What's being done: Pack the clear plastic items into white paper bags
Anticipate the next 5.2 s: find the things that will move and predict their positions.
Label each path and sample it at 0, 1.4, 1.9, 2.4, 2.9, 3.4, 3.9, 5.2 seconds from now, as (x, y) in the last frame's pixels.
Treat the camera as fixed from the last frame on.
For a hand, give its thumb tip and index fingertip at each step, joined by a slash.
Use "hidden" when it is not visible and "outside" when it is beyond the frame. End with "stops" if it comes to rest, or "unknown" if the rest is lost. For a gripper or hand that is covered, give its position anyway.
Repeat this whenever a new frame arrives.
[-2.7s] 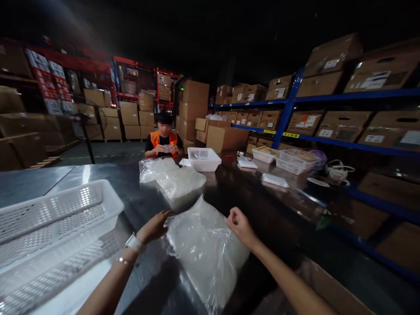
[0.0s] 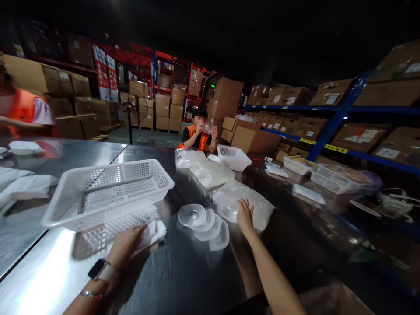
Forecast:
clear round plastic item: (220, 236) (227, 228) (228, 226) (179, 292) hidden hidden hidden hidden
white paper bag: (150, 234) (169, 230) (188, 262) (194, 258) (175, 230) (176, 226) (181, 226) (186, 239)
left hand: (138, 236)/(147, 227) (149, 243)/(158, 234) (166, 262)/(169, 270) (177, 264)/(187, 251) (167, 269)/(187, 247) (169, 260)/(185, 240) (168, 254)/(179, 233) (173, 260)/(166, 249)
right hand: (242, 208)/(236, 200) (231, 215)/(223, 210) (229, 233)/(225, 225) (182, 314)/(180, 295) (192, 261)/(186, 262) (186, 248)/(180, 251) (180, 242)/(172, 241) (177, 263)/(169, 266)

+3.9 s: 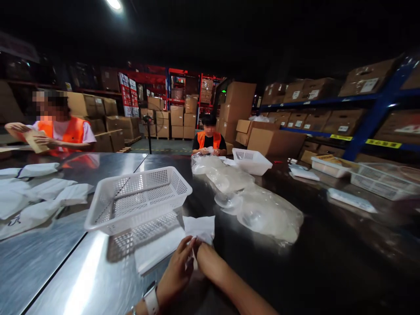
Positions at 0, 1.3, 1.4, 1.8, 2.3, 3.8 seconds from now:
white paper bag: (199, 233) (205, 246) (205, 246) (205, 246) (206, 260) (200, 290)
left hand: (187, 261)/(198, 239) (193, 267)/(185, 255) (193, 267)/(185, 255) (190, 269)/(183, 260) (170, 273)/(181, 263) outside
right hand: (199, 249)/(191, 248) (197, 272)/(189, 274) (198, 271)/(189, 273) (252, 263)/(247, 267) unknown

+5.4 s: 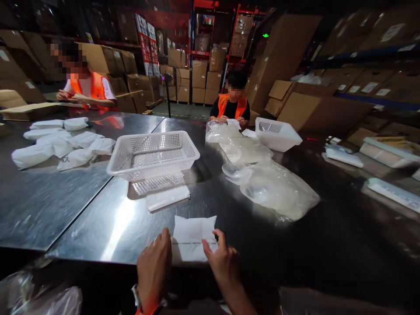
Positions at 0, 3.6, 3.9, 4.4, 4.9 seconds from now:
clear round plastic item: (236, 176) (195, 272) (204, 259) hidden hidden
white paper bag: hidden (208, 227) (200, 229) (205, 211) (203, 219)
left hand: (164, 240)/(170, 237) (184, 246)/(193, 233) (181, 250)/(195, 233) (194, 244)/(215, 233) (185, 238)/(187, 235)
right hand: (206, 239)/(211, 233) (215, 281)/(205, 282) (222, 271)/(206, 271) (212, 235)/(203, 232) (197, 242)/(197, 242)

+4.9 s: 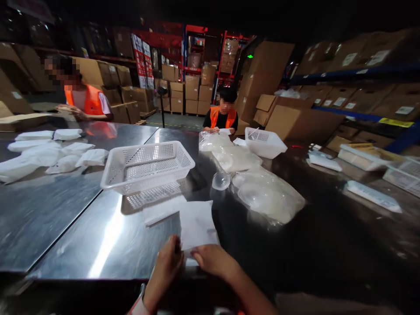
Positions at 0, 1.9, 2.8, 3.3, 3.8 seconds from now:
white paper bag: (198, 227) (203, 237) (196, 243) (196, 237) (193, 239)
left hand: (180, 248)/(182, 245) (169, 254)/(183, 241) (179, 262)/(188, 258) (175, 238)/(177, 249) (166, 241)/(166, 223)

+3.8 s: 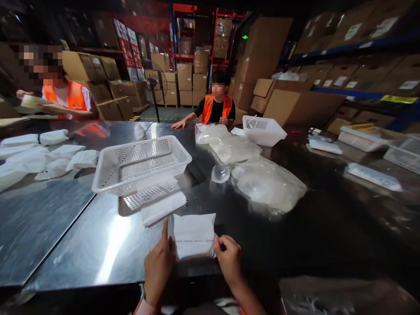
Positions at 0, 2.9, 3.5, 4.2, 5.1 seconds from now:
clear round plastic item: (220, 173) (171, 266) (170, 244) (168, 244) hidden
white paper bag: hidden (181, 215) (180, 216) (177, 223) (201, 194)
left hand: (167, 240)/(166, 222) (166, 222)/(176, 217) (153, 235)/(173, 214) (148, 234)/(167, 211) (188, 238)/(187, 218)
right hand: (217, 235)/(218, 252) (189, 275)/(178, 271) (179, 221)/(176, 226) (177, 227)/(175, 229) (211, 201)/(200, 200)

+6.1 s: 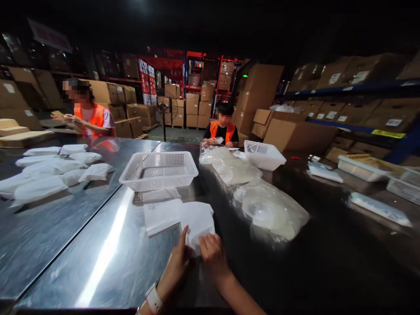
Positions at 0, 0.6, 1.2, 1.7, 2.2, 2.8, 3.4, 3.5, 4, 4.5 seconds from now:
white paper bag: (198, 224) (189, 222) (192, 222) (195, 231) (198, 243) (192, 242) (196, 262) (196, 261) (197, 256) (200, 260)
left hand: (192, 256)/(186, 226) (182, 242)/(172, 229) (181, 243)/(175, 227) unknown
right hand: (201, 242)/(195, 243) (178, 248)/(180, 249) (181, 246)/(178, 250) (272, 255)/(270, 263) (294, 281)/(289, 271) (217, 233)/(202, 225) (215, 288)/(203, 281) (215, 287)/(206, 285) (217, 259)/(211, 260) (222, 257)/(214, 261)

